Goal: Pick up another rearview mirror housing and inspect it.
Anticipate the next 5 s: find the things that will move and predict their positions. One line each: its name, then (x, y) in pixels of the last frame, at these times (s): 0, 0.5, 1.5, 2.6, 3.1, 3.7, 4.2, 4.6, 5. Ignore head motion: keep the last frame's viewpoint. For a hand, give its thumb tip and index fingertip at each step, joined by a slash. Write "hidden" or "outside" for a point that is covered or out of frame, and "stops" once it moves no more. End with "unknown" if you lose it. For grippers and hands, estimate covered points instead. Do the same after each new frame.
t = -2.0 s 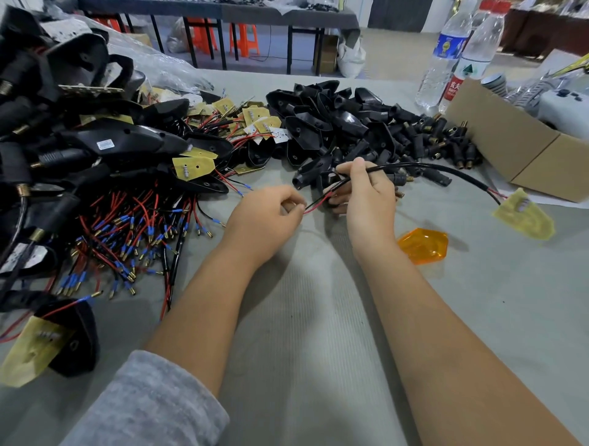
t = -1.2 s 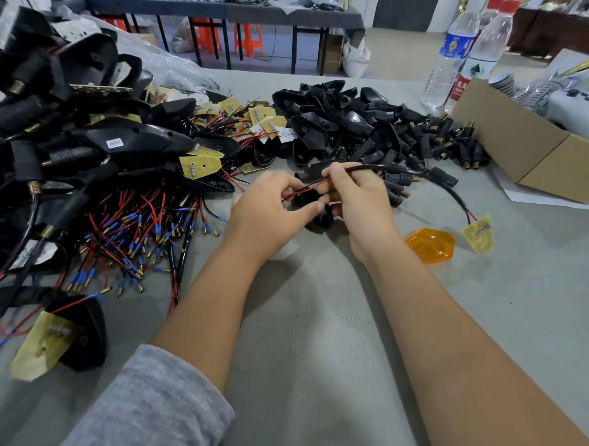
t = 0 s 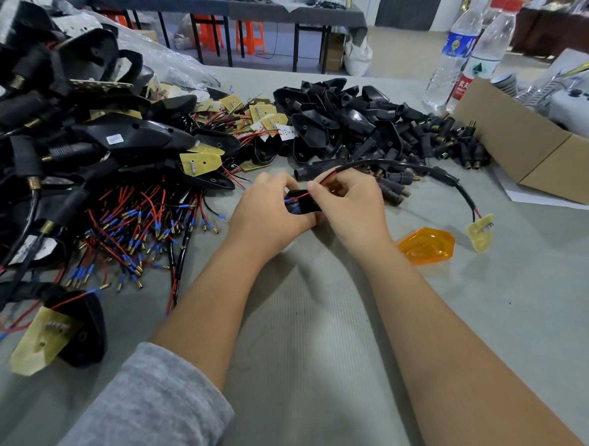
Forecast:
black pointed plastic housing: (304, 202) (318, 197) (312, 193) (318, 178) (319, 172) (302, 190) (310, 182) (311, 190) (308, 188)
LED circuit board with black cable: (480, 233) (495, 237) (492, 232) (477, 234) (478, 233) (437, 237) (431, 235) (401, 224) (396, 225)
left hand: (323, 213)/(298, 191) (310, 201)/(302, 170) (301, 198)/(299, 182) (301, 180)/(298, 157) (301, 168)/(317, 155) (235, 147)/(260, 139) (272, 163)/(275, 160) (283, 171)/(301, 168) (257, 160)/(275, 157)
right hand: (310, 181)/(310, 188) (334, 170)/(332, 171) (330, 186)/(337, 180) (321, 176)/(316, 188) (322, 170)/(314, 176) (347, 187)/(341, 167) (338, 189)/(324, 183) (323, 191)/(313, 179) (331, 194)/(322, 182)

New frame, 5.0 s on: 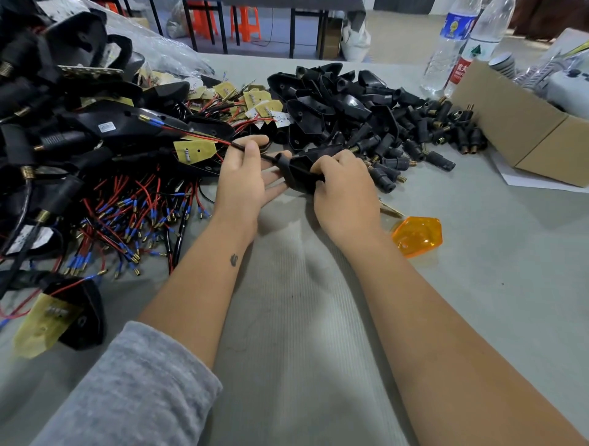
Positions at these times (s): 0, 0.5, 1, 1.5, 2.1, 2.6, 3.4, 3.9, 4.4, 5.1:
black pointed plastic housing: (302, 175) (298, 165) (280, 151) (279, 153) (300, 157) (301, 171) (283, 187) (306, 240) (328, 259) (328, 281)
LED circuit board with black cable: (390, 210) (230, 142) (317, 173) (315, 156) (301, 163) (298, 169) (282, 188) (306, 239) (328, 257) (335, 289)
left hand: (250, 147)/(269, 143) (265, 150)/(279, 142) (222, 144)/(241, 142) (242, 143)/(247, 134) (272, 147)/(270, 133) (255, 142)/(271, 139) (243, 146)/(262, 144) (311, 173)/(320, 191) (331, 195)/(323, 220) (222, 134)/(237, 118)
right hand: (325, 180)/(316, 168) (317, 171)/(309, 150) (327, 182)/(323, 155) (305, 161)/(303, 174) (315, 155)/(311, 179) (307, 162)/(331, 162) (286, 182)/(292, 200) (312, 151)/(296, 169) (313, 152)/(305, 161) (268, 209)/(278, 218)

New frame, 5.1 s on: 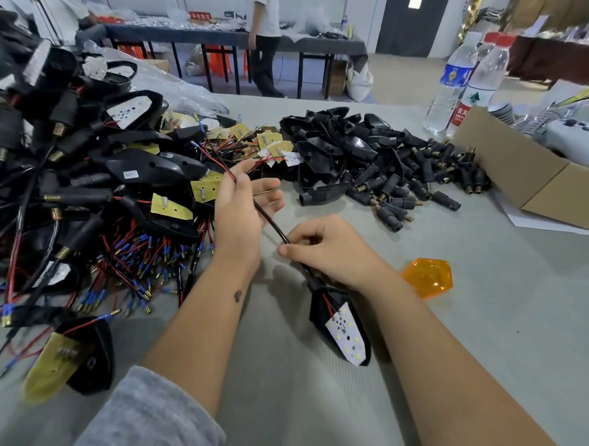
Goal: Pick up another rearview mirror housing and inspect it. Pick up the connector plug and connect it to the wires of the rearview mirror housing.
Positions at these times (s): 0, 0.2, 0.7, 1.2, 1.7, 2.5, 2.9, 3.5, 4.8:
black pointed plastic housing: (339, 323) (340, 322) (348, 336) (348, 338) (360, 377) (345, 364) (351, 362) stops
LED circuit board with black cable: (346, 332) (349, 332) (369, 350) (370, 352) (377, 397) (339, 356) (349, 363) (354, 372) (370, 381)
black cylindrical connector plug: hidden hidden (394, 206) (375, 215) (347, 221) (297, 232) (312, 233) (354, 205) (340, 194)
left hand: (238, 176)/(253, 161) (227, 180)/(236, 164) (268, 190)/(282, 191) (279, 194)/(293, 196) (314, 206)/(309, 181) (261, 190)/(265, 187) (267, 185)/(282, 194) (306, 202)/(298, 219) (313, 201)/(316, 201)
right hand: (279, 248)/(289, 257) (278, 246)/(287, 255) (393, 204)/(397, 193) (369, 220)/(369, 202) (315, 201)/(306, 213) (282, 234)/(282, 221) (307, 241)/(294, 230) (332, 202)/(330, 198) (348, 186)/(345, 184)

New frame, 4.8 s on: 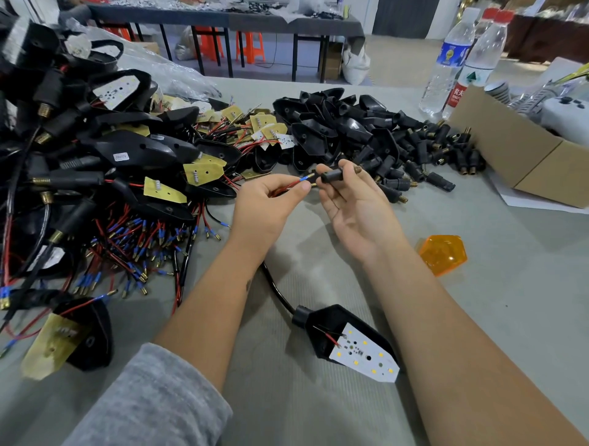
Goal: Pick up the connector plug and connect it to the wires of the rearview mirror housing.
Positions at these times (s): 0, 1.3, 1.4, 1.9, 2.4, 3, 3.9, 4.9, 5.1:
black pointed plastic housing: (346, 339) (347, 345) (348, 345) (349, 349) (350, 351) (351, 355) (352, 361) (350, 380) (351, 379)
LED circuit board with black cable: (364, 354) (364, 363) (363, 364) (351, 360) (357, 368) (351, 369) (355, 373) (342, 377) (333, 377)
black cylindrical connector plug: (334, 175) (314, 185) (314, 185) (317, 182) (313, 183) (332, 187) (310, 192) (331, 181) (331, 180)
left hand: (307, 182)/(309, 182) (295, 192)/(293, 180) (294, 189)/(293, 177) (286, 187)/(281, 171) (288, 188)/(291, 169) (287, 178)/(300, 176) (269, 165)/(275, 155) (283, 172)/(288, 163) (298, 184)/(306, 183)
right hand: (342, 166)/(338, 164) (316, 189)/(312, 167) (315, 188)/(313, 167) (316, 191)/(315, 167) (331, 167)/(307, 166) (356, 167)/(329, 164) (312, 195)/(310, 174) (353, 166)/(334, 165) (352, 169)/(333, 165)

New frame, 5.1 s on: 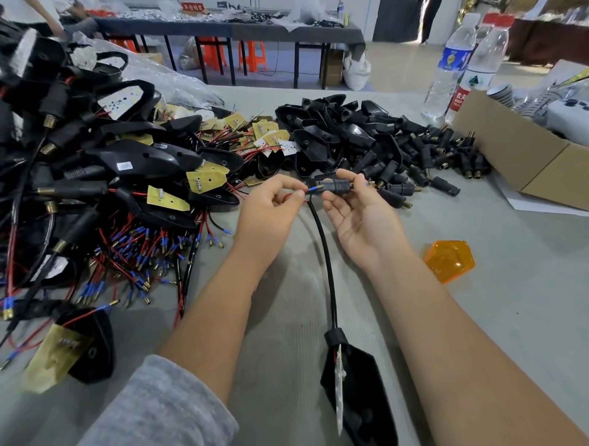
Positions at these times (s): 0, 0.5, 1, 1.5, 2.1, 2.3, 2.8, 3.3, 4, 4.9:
black pointed plastic housing: (358, 391) (361, 393) (360, 398) (355, 397) (354, 395) (355, 395) (357, 399) (358, 408) (356, 402) (359, 409)
LED circuit board with black cable: (340, 388) (339, 389) (354, 404) (356, 405) (353, 399) (353, 400) (361, 408) (361, 416) (359, 405) (360, 414)
black cylindrical connector plug: (334, 187) (332, 188) (330, 192) (329, 190) (323, 188) (325, 187) (326, 186) (327, 188) (322, 188) (323, 193)
left hand: (301, 191)/(309, 190) (293, 192)/(301, 197) (293, 191)/(303, 189) (299, 189)/(304, 192) (297, 183)/(302, 191) (300, 185)/(305, 193) (298, 180)/(301, 195) (302, 185)/(303, 203) (289, 188)/(298, 200) (295, 189)/(300, 192)
right hand: (355, 175)/(336, 171) (353, 176)/(333, 172) (348, 177)/(330, 176) (348, 177)/(329, 173) (341, 175)/(325, 168) (342, 174)/(325, 168) (345, 172)/(325, 173) (346, 173)/(327, 174) (342, 172)/(323, 174) (334, 180)/(323, 182)

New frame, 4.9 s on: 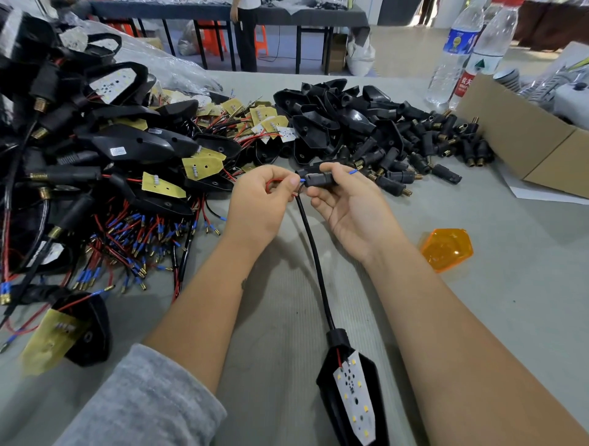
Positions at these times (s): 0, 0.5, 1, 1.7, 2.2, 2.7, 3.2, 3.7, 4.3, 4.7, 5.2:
black pointed plastic housing: (353, 393) (351, 389) (352, 391) (350, 389) (351, 384) (351, 383) (350, 387) (350, 384) (350, 382) (345, 375) (347, 374)
LED circuit board with black cable: (354, 397) (350, 392) (351, 396) (352, 391) (352, 385) (354, 385) (353, 393) (338, 388) (349, 380) (343, 368) (344, 375)
black cylindrical connector plug: (320, 179) (335, 175) (333, 176) (324, 176) (316, 176) (318, 175) stops
left hand: (292, 175)/(297, 179) (296, 177)/(302, 177) (296, 174)/(299, 174) (298, 177)/(303, 176) (294, 174)/(298, 183) (293, 171)/(301, 179) (298, 171)/(304, 177) (298, 176)/(306, 171) (304, 183)/(304, 167) (302, 184)/(307, 173) (306, 191)/(291, 184)
right hand: (331, 166)/(321, 168) (356, 163)/(330, 162) (355, 163)/(329, 163) (345, 160)/(321, 160) (335, 158)/(313, 163) (337, 160)/(312, 161) (338, 160)/(320, 163) (337, 160)/(324, 168) (317, 173)/(326, 165) (326, 163)/(333, 164) (338, 159)/(315, 165)

